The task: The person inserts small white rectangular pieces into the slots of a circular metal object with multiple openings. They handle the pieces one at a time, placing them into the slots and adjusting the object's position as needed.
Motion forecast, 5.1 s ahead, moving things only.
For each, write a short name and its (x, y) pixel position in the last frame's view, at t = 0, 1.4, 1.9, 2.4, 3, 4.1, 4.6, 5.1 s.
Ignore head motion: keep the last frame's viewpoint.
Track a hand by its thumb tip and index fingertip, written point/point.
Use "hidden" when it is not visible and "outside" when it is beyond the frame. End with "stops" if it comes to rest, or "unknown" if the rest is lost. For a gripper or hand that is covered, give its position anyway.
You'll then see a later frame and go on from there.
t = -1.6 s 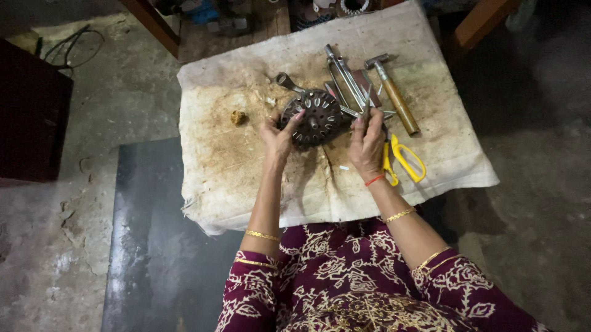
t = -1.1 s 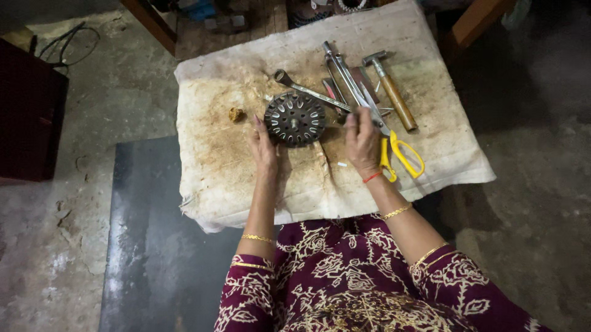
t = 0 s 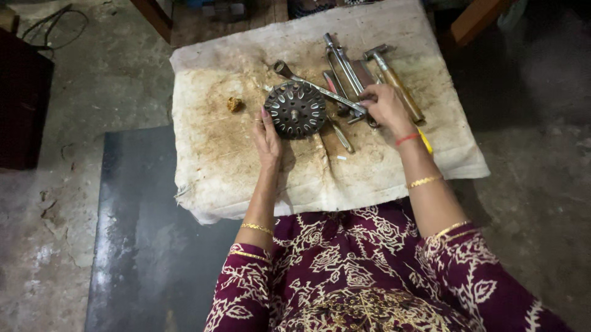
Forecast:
small white rectangular piece: hidden (359, 105) (330, 130) (323, 135) (330, 140) stops
left hand: (264, 112)/(269, 106) (314, 138)/(305, 126) (321, 137)/(323, 135) (314, 137)/(320, 140) (327, 141)/(330, 138) stops
right hand: (361, 103)/(362, 96) (366, 101)/(365, 104) (338, 126)/(334, 128) (334, 137)/(336, 134) (333, 143)/(337, 142) (333, 145)/(335, 139) (329, 143)/(326, 136) (330, 147)/(328, 144)

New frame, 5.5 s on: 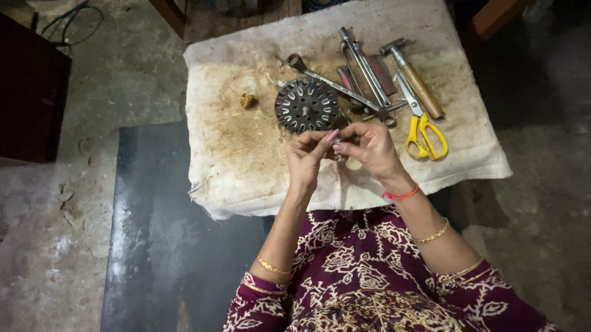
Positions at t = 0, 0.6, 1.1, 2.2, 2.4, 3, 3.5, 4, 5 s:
round slotted metal stator: (307, 106) (307, 106) (307, 107) (326, 111) (323, 115) (313, 118) stops
small white rectangular piece: (336, 141) (335, 136) (352, 125) (352, 124) (354, 123) (316, 106) (318, 103) stops
left hand: (330, 135)/(333, 133) (331, 132)/(333, 133) (278, 74)/(287, 76) (297, 99)/(300, 107) (291, 107)/(294, 114) (286, 116)/(294, 108) (292, 116)/(297, 107) stops
right hand: (338, 148)/(337, 140) (338, 140)/(339, 138) (351, 127)/(353, 126) (352, 127)/(354, 126) (353, 125)/(355, 125) (317, 107)/(321, 105) (318, 103)/(324, 105) (315, 105)/(322, 104) (321, 104)/(323, 104)

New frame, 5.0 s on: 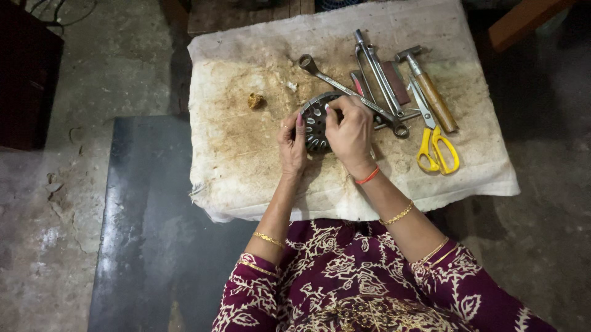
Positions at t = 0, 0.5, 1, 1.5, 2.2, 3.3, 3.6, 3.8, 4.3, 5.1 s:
slim flat metal hand tool: hidden hidden (365, 145) (365, 145) (365, 145) (365, 145) (365, 145) (365, 145) (365, 145) (364, 122)
left hand: (301, 120)/(304, 111) (303, 120)/(304, 111) (300, 120)/(303, 110) (299, 120)/(302, 111) (300, 119)/(303, 110) (300, 120)/(304, 110) (301, 120)/(304, 110) (301, 120)/(304, 110) (300, 120)/(305, 109) (288, 118)/(300, 104)
right hand: (330, 109)/(333, 110) (327, 107)/(331, 107) (327, 117)/(327, 82) (323, 116)/(322, 93) (323, 116)/(322, 91) (322, 118)/(321, 88) (327, 122)/(323, 87) (325, 119)/(323, 88) (331, 110)/(328, 82) (369, 103)/(360, 102)

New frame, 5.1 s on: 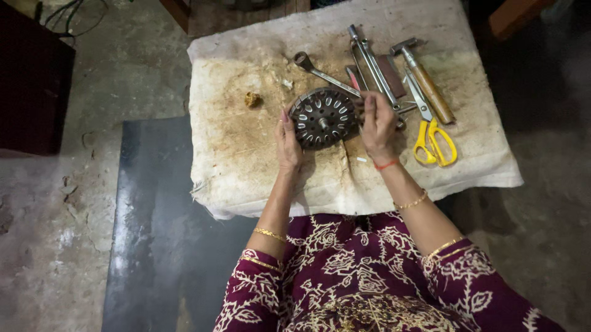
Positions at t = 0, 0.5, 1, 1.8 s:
slim flat metal hand tool: (361, 116) (375, 123) (364, 127) (341, 115)
right hand: (365, 97)/(357, 96) (372, 125)/(376, 116) (362, 129)/(370, 121) (340, 120)/(344, 115)

